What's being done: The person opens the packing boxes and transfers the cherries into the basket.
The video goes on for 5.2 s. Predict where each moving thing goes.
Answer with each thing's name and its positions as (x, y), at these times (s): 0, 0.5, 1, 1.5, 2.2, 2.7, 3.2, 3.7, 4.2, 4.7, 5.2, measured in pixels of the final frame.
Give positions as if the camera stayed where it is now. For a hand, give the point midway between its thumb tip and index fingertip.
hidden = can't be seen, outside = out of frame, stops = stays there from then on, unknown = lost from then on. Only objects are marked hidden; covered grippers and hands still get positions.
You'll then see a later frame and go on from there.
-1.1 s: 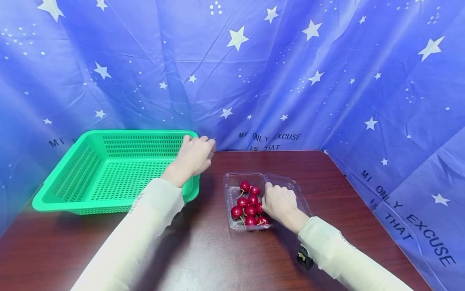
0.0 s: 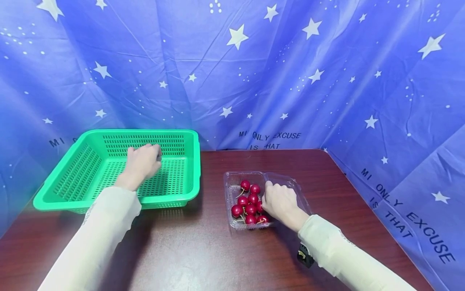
red cherry: (158, 157) (151, 161) hidden hidden (182, 176) stops
left hand: (162, 159) (155, 163) (154, 166) (153, 169) (155, 170) (157, 169) (161, 163) (175, 154) (197, 151) (223, 157) (241, 170)

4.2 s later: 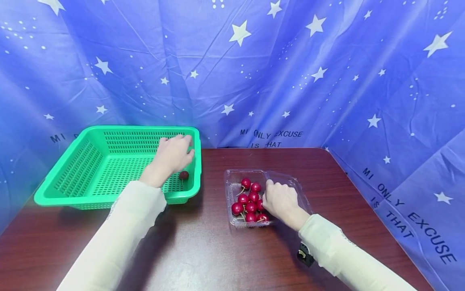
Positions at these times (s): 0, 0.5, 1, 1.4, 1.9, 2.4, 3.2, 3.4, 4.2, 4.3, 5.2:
red cherry: (246, 183) (246, 183) (246, 183) (246, 183) hidden hidden hidden hidden hidden hidden (244, 169)
left hand: (198, 148) (225, 155) (242, 169) (251, 178) (255, 185) (254, 188) (252, 190) (251, 191) (252, 190) (253, 188) (249, 172)

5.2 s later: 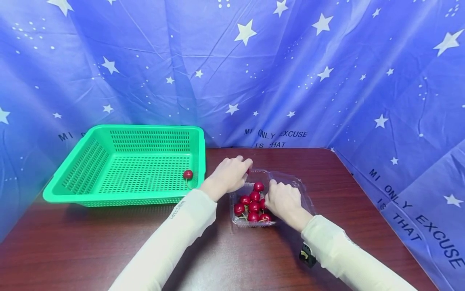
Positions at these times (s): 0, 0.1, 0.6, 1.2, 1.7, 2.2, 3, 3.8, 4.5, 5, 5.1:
red cherry: (248, 169) (246, 167) (241, 154) (218, 142) (196, 140) (169, 146) (149, 161) (148, 162) hidden hidden hidden
left hand: (253, 172) (253, 169) (248, 156) (226, 144) (203, 142) (175, 146) (155, 162) (154, 162) (158, 160) (162, 153) (167, 152)

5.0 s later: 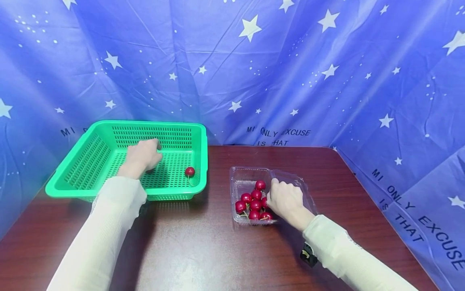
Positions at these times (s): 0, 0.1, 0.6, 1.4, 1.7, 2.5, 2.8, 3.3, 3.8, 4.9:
left hand: (164, 150) (169, 149) (193, 145) (228, 149) (242, 157) (260, 173) (266, 180) (269, 187) (266, 188) (265, 190)

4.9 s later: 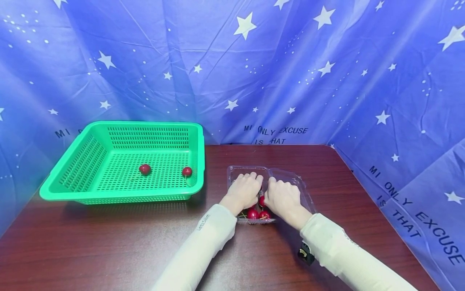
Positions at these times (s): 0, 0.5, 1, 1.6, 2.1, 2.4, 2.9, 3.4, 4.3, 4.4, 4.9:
red cherry: hidden hidden hidden hidden hidden hidden (220, 144) (186, 141) (164, 148) (163, 150) (158, 155)
left hand: (263, 188) (263, 186) (263, 181) (260, 174) (254, 170) (246, 163) (225, 147) (190, 143) (167, 150) (166, 152) (162, 155)

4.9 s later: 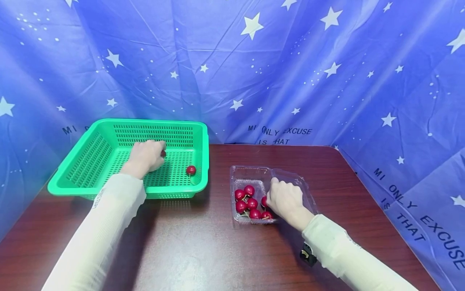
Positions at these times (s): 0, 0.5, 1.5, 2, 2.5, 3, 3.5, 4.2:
red cherry: (163, 154) (162, 156) (161, 166) (161, 170) stops
left hand: (167, 153) (165, 157) (166, 158) (169, 155) (170, 152) (181, 144) (201, 141) (231, 154)

